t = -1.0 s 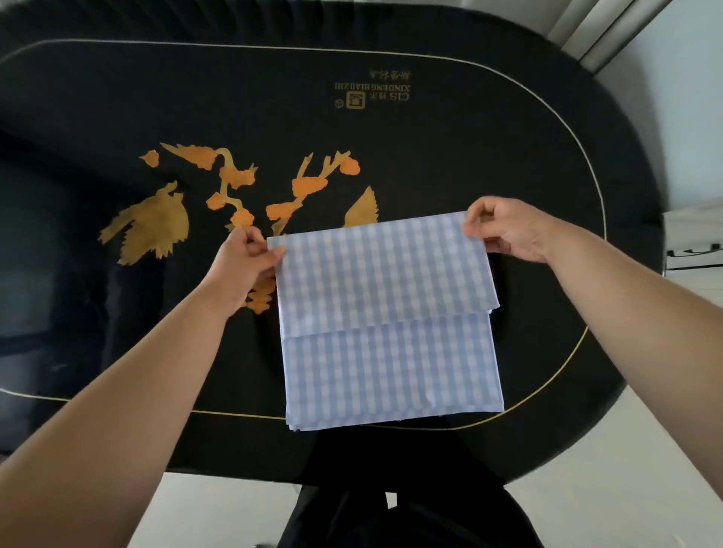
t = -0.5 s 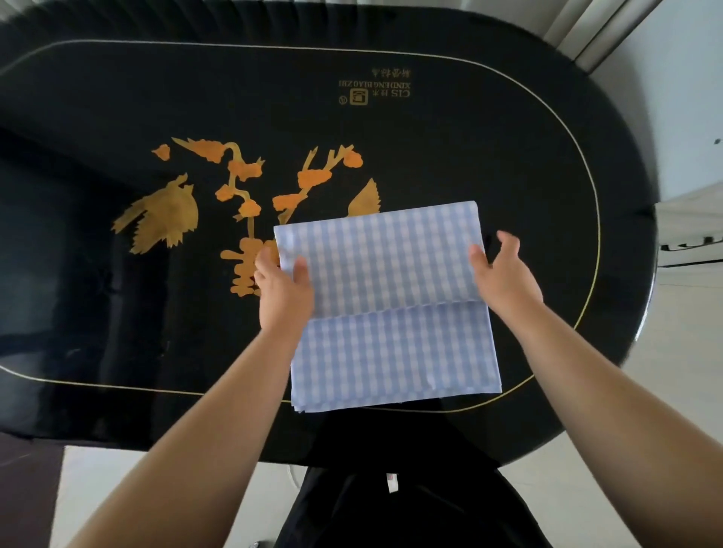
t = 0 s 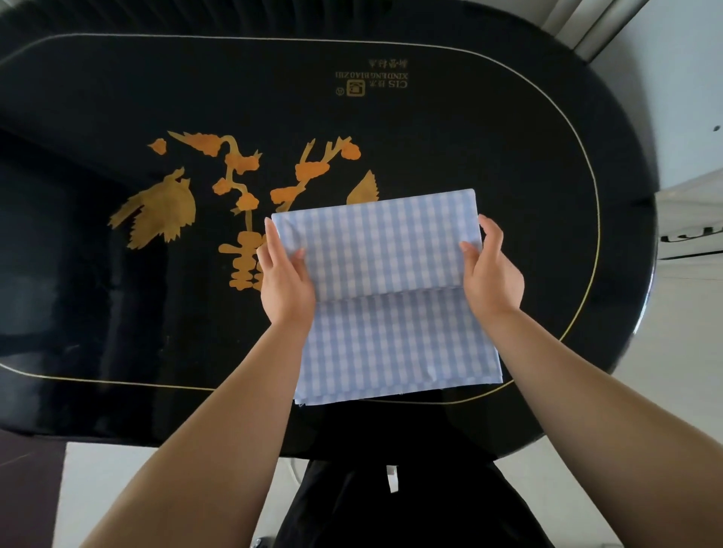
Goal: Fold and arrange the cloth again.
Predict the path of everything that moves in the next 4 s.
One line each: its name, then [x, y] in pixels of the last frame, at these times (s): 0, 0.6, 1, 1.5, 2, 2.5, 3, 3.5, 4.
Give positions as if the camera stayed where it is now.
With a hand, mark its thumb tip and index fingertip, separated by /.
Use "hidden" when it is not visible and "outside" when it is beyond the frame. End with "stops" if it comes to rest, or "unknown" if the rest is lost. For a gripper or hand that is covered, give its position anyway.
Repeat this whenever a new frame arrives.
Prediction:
blue and white checked cloth: [387, 297] [386, 296] [386, 300] [387, 303] [382, 297] [384, 298] [385, 260] [383, 274] [381, 285]
left hand: [298, 246]/[265, 219] [359, 265]/[338, 224] [332, 280]/[317, 246] [278, 344]/[279, 325] [290, 362]/[317, 319] [282, 353]/[335, 332] [284, 302]/[292, 298] [292, 264]/[298, 284] [282, 248]/[289, 275]
right hand: [468, 242]/[484, 219] [405, 257]/[412, 214] [447, 265]/[469, 228] [488, 312]/[482, 340] [474, 340]/[476, 322] [495, 333]/[461, 303] [489, 282]/[489, 299] [478, 242]/[481, 265] [482, 236]/[484, 265]

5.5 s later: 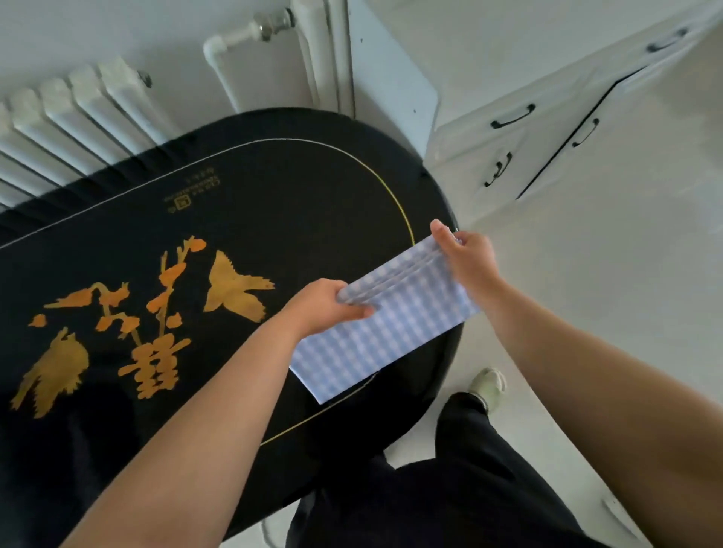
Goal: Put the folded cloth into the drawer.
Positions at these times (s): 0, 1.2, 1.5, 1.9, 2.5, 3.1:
blue and white checked cloth: [386, 316] [546, 21] [520, 7] [543, 26] [549, 140] [546, 117]
white drawer with black handle: [508, 117] [508, 117] [495, 144] [528, 189] [534, 211] [527, 186]
left hand: [377, 308]/[354, 314] [543, 17]/[511, 40] [513, 4]/[487, 31] [542, 25]/[515, 42] [541, 125]/[528, 124] [538, 74]/[522, 69]
right hand: [430, 221]/[458, 253] [548, 85]/[535, 114] [560, 71]/[523, 107] [581, 135]/[559, 150] [592, 148]/[561, 170] [576, 125]/[555, 147]

